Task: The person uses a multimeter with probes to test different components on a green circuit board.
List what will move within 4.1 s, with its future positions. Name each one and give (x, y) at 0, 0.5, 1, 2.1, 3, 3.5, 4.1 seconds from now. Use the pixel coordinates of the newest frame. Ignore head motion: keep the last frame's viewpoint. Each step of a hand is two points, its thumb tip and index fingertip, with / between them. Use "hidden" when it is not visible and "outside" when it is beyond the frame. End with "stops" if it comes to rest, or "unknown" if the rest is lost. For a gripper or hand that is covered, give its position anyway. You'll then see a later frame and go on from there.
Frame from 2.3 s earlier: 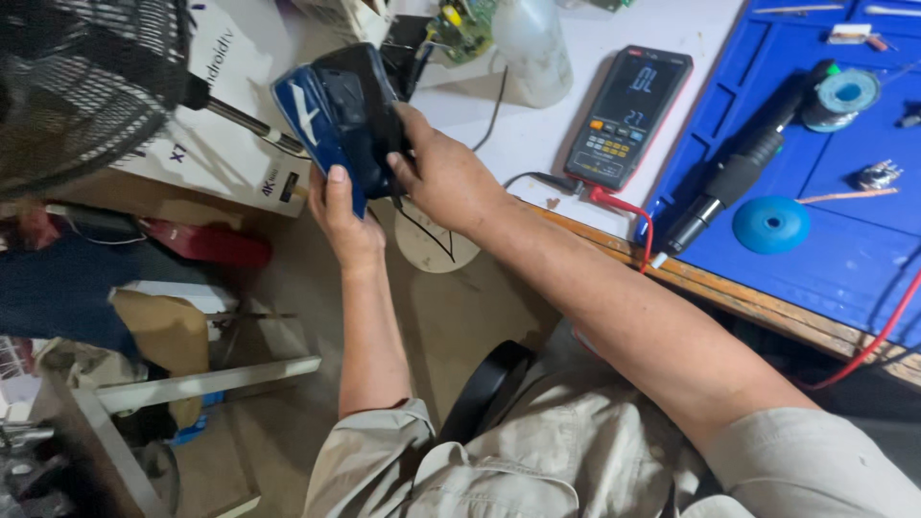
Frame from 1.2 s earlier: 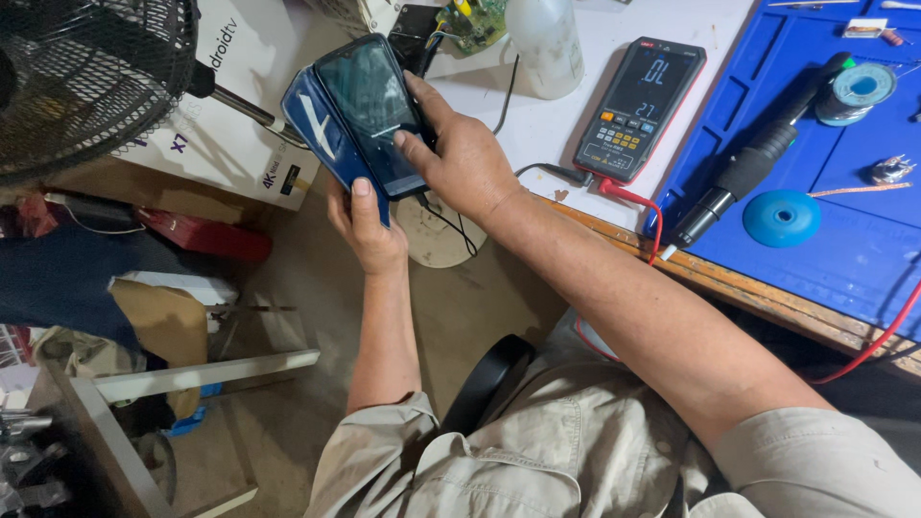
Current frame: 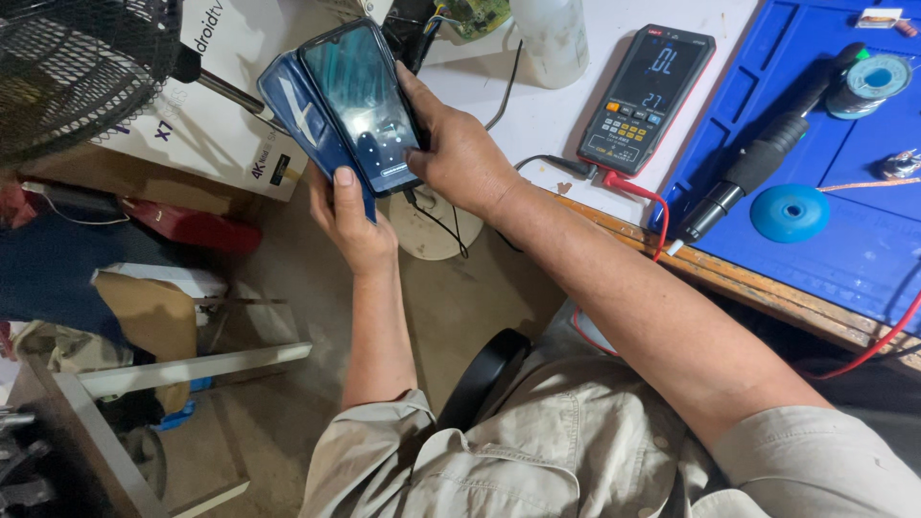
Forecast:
smartphone in blue flip case: (355, 109) (369, 103) (365, 106) (360, 107) (403, 91) (482, 77) (465, 112)
left hand: (344, 173)/(330, 135) (388, 191)/(348, 143) (379, 188)/(350, 145) (363, 178)/(338, 135) (438, 150)/(383, 92) (466, 135)/(466, 84) (731, 298)/(746, 257)
right hand: (415, 162)/(396, 55) (392, 148)/(410, 47) (392, 127)/(405, 53) (409, 119)/(404, 61) (413, 97)/(435, 44) (449, 199)/(463, 115) (863, 464)/(864, 414)

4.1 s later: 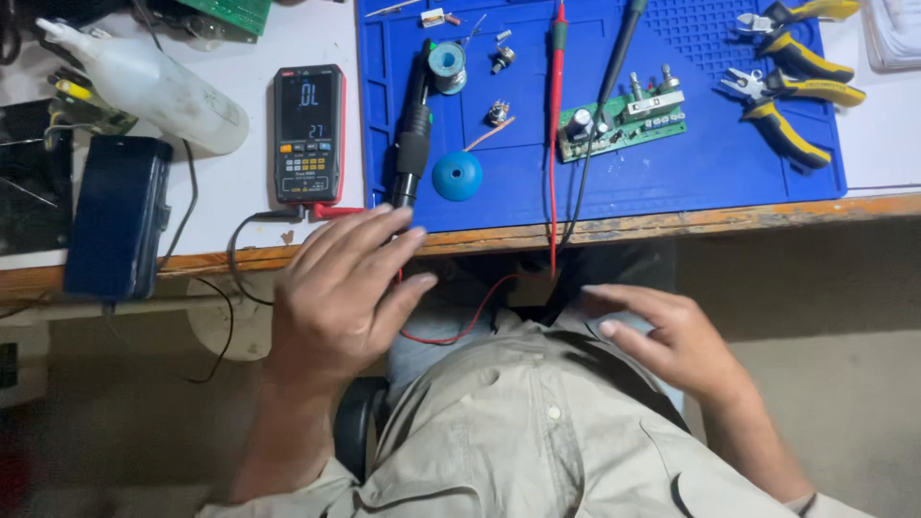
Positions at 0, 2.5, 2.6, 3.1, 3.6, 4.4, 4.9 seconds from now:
red multimeter probe: (557, 65) (546, 132) (544, 175) (568, 174) (562, 188) stops
black multimeter probe: (623, 40) outside outside (630, 73) (633, 63) stops
green circuit board with knobs and heatsink: (622, 124) (622, 124) (622, 124) (593, 126) stops
left hand: (430, 271)/(417, 234) (518, 31)/(526, 55) (508, 85)/(522, 95) (526, 149)/(547, 111) (544, 145)/(558, 139) (538, 156)/(552, 137) (536, 155)/(551, 135)
right hand: (602, 328)/(588, 292) outside (657, 25)/(645, 22) (637, 152)/(616, 115) (637, 165)/(622, 117) (648, 161)/(616, 102) (650, 155)/(611, 99)

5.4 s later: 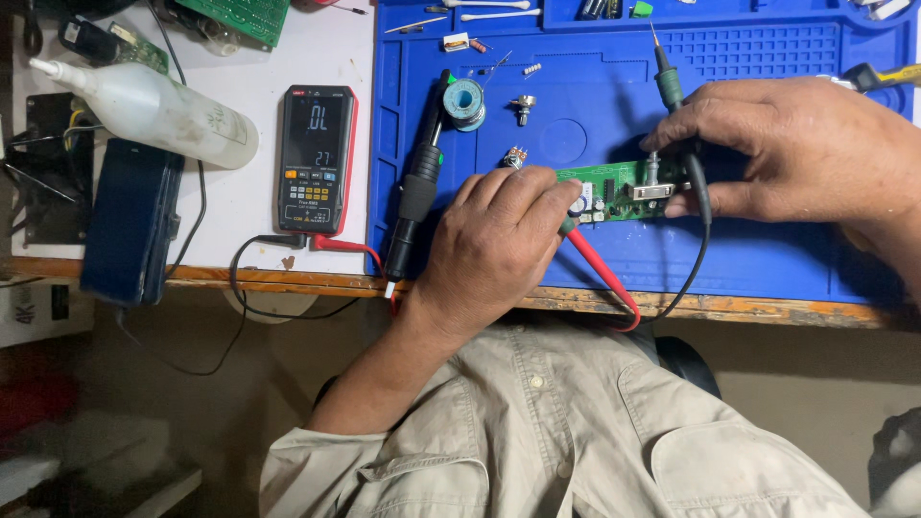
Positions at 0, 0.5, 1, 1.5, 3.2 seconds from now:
red multimeter probe: (577, 240) (579, 247) (579, 249) (591, 245) (408, 141)
green circuit board with knobs and heatsink: (619, 191) (622, 193) (622, 195) (630, 203) (636, 200)
left hand: (558, 203)/(573, 188) (567, 205)/(578, 197) (569, 207)/(582, 201) (567, 219)/(584, 194) (489, 138)/(491, 91)

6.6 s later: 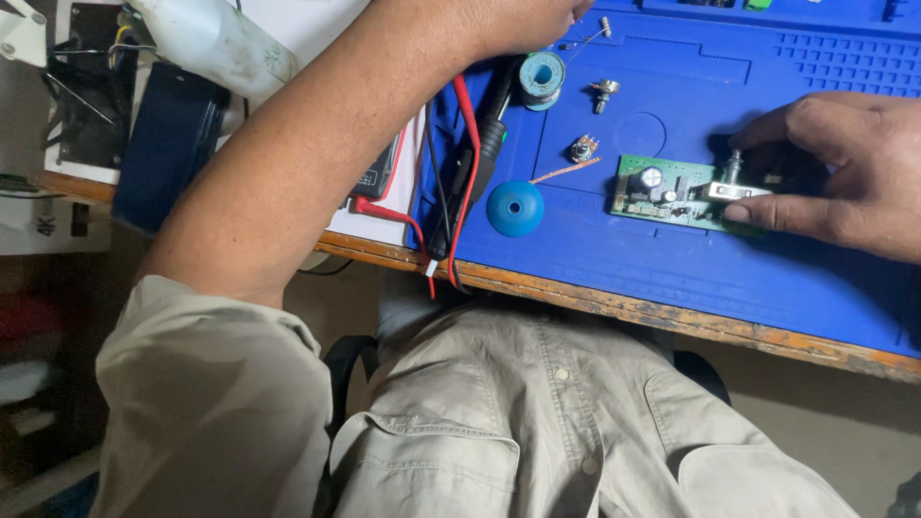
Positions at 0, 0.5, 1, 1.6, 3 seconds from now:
green circuit board with knobs and heatsink: (691, 194) (686, 192) (674, 187) (682, 171) (682, 171)
small reddish electronic component: hidden hidden (696, 149) (694, 192) (693, 188)
right hand: (740, 219)/(740, 142) (738, 206)/(740, 133) (721, 173)/(727, 140) (717, 195)/(702, 189) (713, 198)/(714, 196)

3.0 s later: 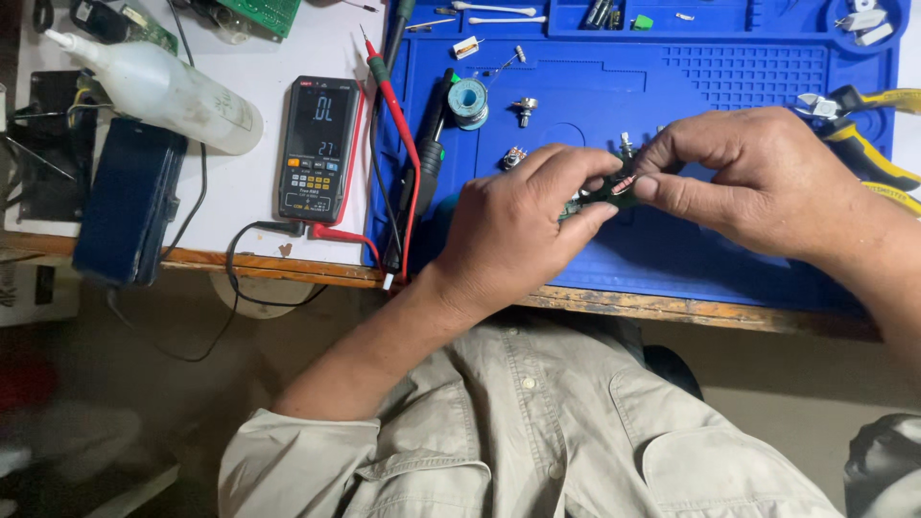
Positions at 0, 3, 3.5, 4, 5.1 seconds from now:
small reddish electronic component: (623, 186) (591, 198) stops
left hand: (608, 206)/(609, 171) (584, 201)/(573, 210) stops

